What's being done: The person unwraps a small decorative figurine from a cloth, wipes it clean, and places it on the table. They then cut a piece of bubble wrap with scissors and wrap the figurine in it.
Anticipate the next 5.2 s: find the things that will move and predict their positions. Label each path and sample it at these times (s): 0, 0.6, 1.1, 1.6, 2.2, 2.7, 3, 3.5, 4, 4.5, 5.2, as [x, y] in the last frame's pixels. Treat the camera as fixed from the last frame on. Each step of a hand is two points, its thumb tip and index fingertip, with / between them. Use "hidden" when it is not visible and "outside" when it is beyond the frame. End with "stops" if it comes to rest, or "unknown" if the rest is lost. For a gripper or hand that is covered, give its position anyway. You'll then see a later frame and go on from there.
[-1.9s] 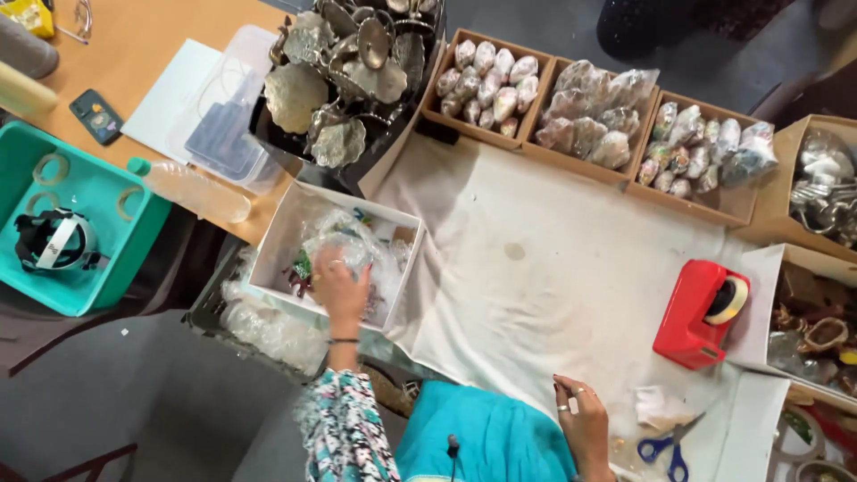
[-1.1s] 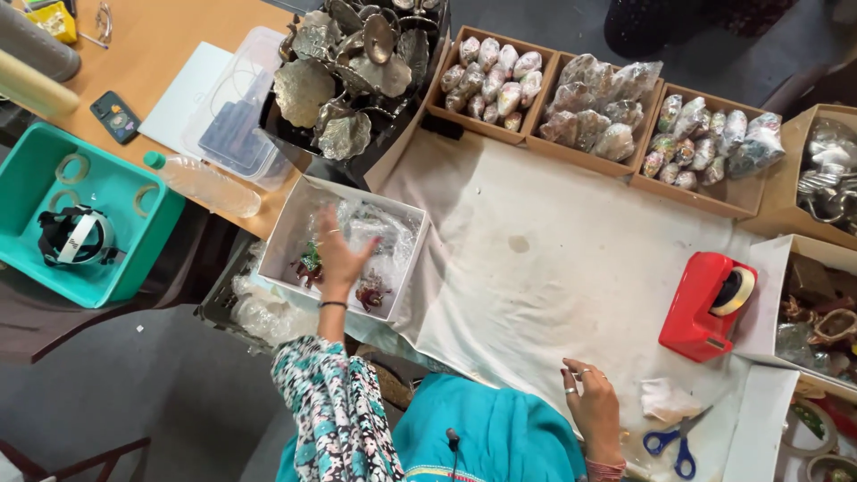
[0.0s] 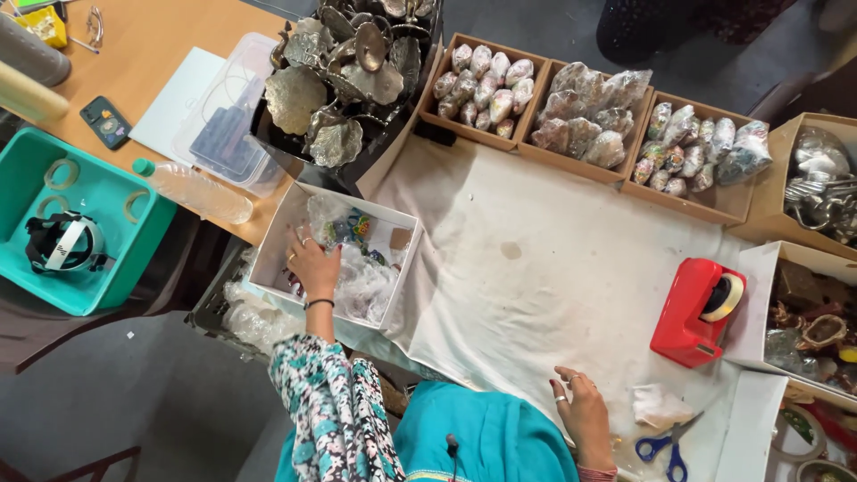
dark red painted elephant figurine: [372, 299] [372, 299] [372, 299] [372, 299] [372, 299] [399, 314] [399, 292] [606, 372] [675, 384] [717, 368] [648, 330]
small white wiping cloth: [657, 406] [657, 406] [657, 406] [657, 406] [657, 406] [657, 406] [657, 406] [657, 406] [649, 400] [551, 287] [549, 279]
clear bubble wrap piece: [364, 284] [378, 278] [317, 228] [376, 231] [383, 238] stops
left hand: [339, 245]/[304, 223] [387, 298]/[373, 262] [316, 246]/[312, 225] [392, 247]/[378, 232] [358, 274]/[349, 266] [384, 312]/[373, 302] [374, 292]/[358, 282] [486, 321]/[499, 313] [560, 336]/[570, 314] [561, 268]/[601, 273] [538, 272]/[570, 271]
right hand: [552, 383]/[558, 368] [550, 383]/[555, 367] [551, 385]/[556, 369] [547, 386]/[552, 370] [551, 391]/[558, 375] outside unknown

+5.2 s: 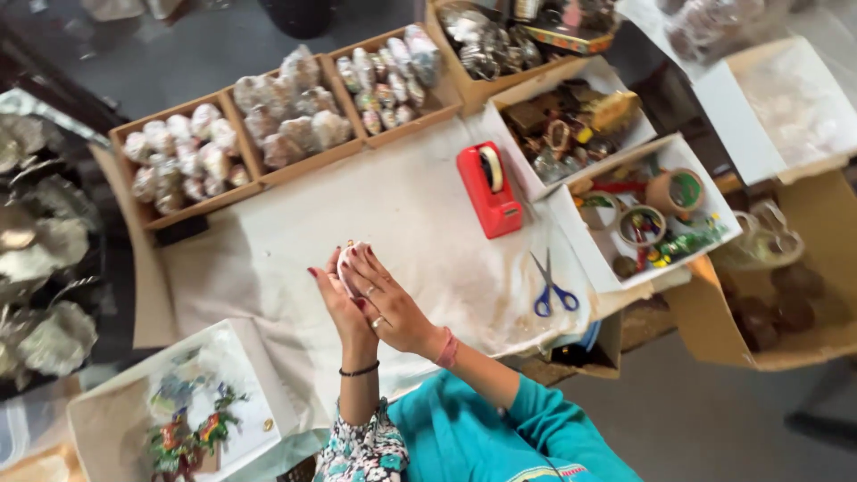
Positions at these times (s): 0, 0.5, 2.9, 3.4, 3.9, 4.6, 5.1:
dark red painted elephant figurine: [347, 268] [352, 281] [380, 230] [380, 228] [369, 237] [313, 252] [321, 256]
small white wiping cloth: [351, 262] [368, 253] [391, 198] [387, 198] [381, 200] [356, 221] [371, 220]
right hand: [368, 292]/[349, 257] [379, 278]/[352, 265] [395, 213]/[396, 197] [396, 215]/[394, 196] [388, 219]/[386, 199] [363, 219]/[348, 213] [358, 228]/[363, 218]

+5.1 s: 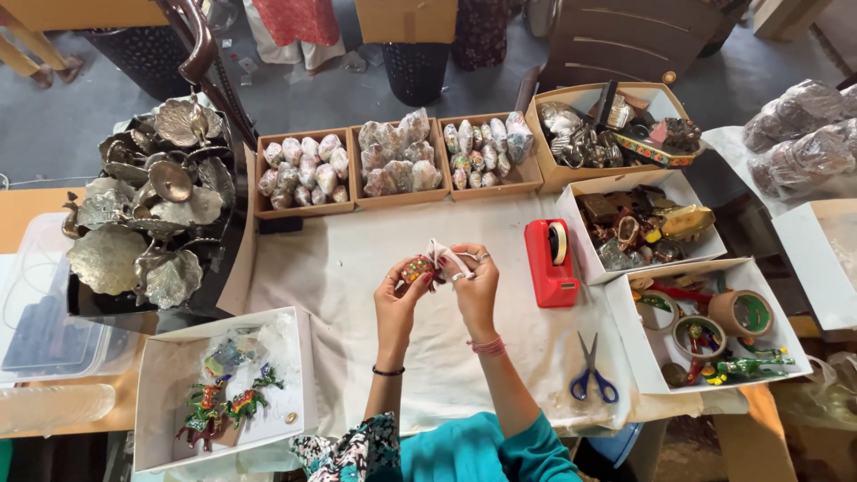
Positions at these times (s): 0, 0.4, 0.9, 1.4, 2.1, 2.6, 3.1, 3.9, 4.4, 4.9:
dark red painted elephant figurine: [418, 270] [416, 270] [418, 278] [409, 268] [400, 267] [411, 269] [413, 271] [405, 266] stops
small white wiping cloth: [447, 260] [462, 251] [442, 269] [444, 259] [429, 267] [435, 272] [432, 267] [443, 269] [437, 269] [436, 273]
left hand: [426, 276]/[420, 258] [427, 276]/[416, 254] [426, 284]/[419, 262] [412, 274]/[408, 258] [411, 274]/[397, 252] [419, 277]/[406, 255] [422, 278]/[409, 256] [418, 278]/[402, 255] [407, 275]/[395, 254] [397, 273]/[393, 255]
right hand: [444, 260]/[451, 252] [467, 249]/[469, 243] [440, 260]/[435, 253] [451, 256]/[452, 247] [433, 273]/[432, 259] [433, 268]/[436, 261] [434, 265]/[442, 265] [439, 261]/[447, 260] [431, 262]/[431, 254] [426, 271]/[427, 263]

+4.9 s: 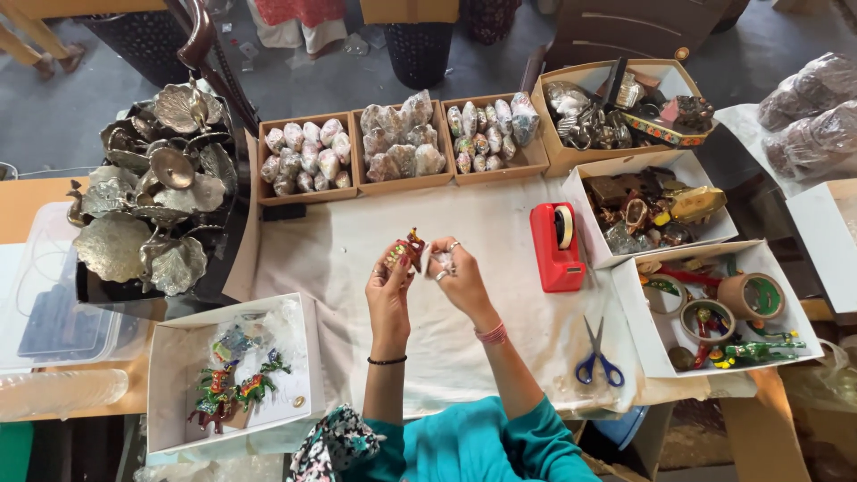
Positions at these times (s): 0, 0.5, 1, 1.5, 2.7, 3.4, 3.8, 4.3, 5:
dark red painted elephant figurine: [404, 253] [415, 260] [402, 250] [406, 256] [419, 263] stops
small white wiping cloth: [439, 260] [439, 253] [444, 239] [428, 255] [436, 248] [437, 243] [427, 251] [411, 247] [428, 249]
left hand: [401, 260]/[396, 242] [416, 264]/[409, 247] [397, 259]/[393, 245] [405, 262]/[397, 253] [419, 265]/[413, 250] [419, 263]/[412, 249] [407, 263]/[401, 250] [401, 254]/[423, 245] [402, 255]/[422, 245]
right hand: [429, 258]/[430, 250] [434, 249]/[433, 242] [452, 239]/[447, 232] [425, 257]/[427, 249] [440, 252]/[439, 247] [456, 238]/[453, 233] [435, 253]/[436, 245] [421, 261]/[417, 248] [425, 263]/[420, 250]

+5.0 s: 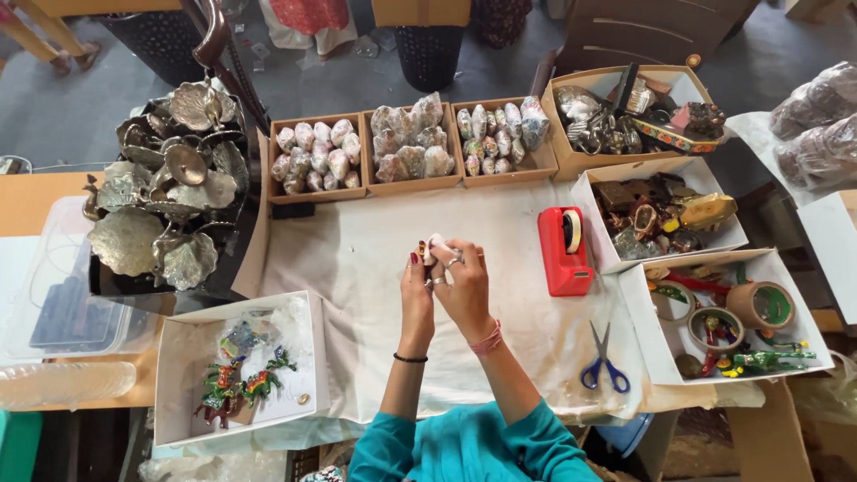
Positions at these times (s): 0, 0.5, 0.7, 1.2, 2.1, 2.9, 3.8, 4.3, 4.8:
dark red painted elephant figurine: [427, 260] [433, 263] [415, 261] [420, 268] [402, 257] [417, 254] [420, 262] [414, 259] [420, 253]
small white wiping cloth: [438, 249] [444, 255] [426, 246] [423, 250] [430, 261] [440, 252] [444, 253] [461, 267] [437, 257]
left hand: [412, 255]/[432, 245] [413, 257]/[436, 252] [401, 255]/[426, 246] [397, 261]/[417, 243] [389, 256]/[401, 244] [410, 257]/[415, 244] [410, 259]/[420, 247] [402, 257]/[408, 244] [408, 260]/[407, 250]
right hand: [435, 263]/[430, 250] [441, 263]/[434, 256] [435, 260]/[431, 248] [432, 264]/[433, 255] [439, 263]/[438, 264] [438, 254]/[441, 245] [449, 257]/[446, 248] [451, 265]/[449, 252] [436, 261]/[435, 255]

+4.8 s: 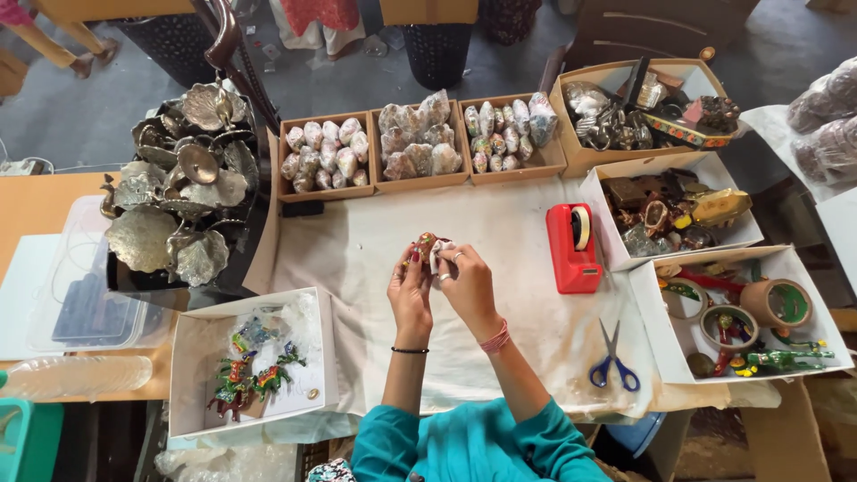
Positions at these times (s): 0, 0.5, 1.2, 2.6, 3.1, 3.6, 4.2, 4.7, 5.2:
left hand: [413, 257]/[411, 247] [436, 260]/[426, 240] [432, 261]/[432, 244] [402, 256]/[427, 242] [416, 256]/[433, 244] [401, 255]/[423, 245] [405, 254]/[422, 245] [426, 258]/[433, 245] [422, 259]/[428, 243]
right hand: [439, 258]/[439, 252] [458, 259]/[454, 253] [456, 246]/[449, 233] [439, 259]/[436, 246] [451, 251]/[449, 241] [428, 264]/[424, 260] [461, 247]/[460, 238] [457, 247]/[463, 245] [462, 253]/[458, 241]

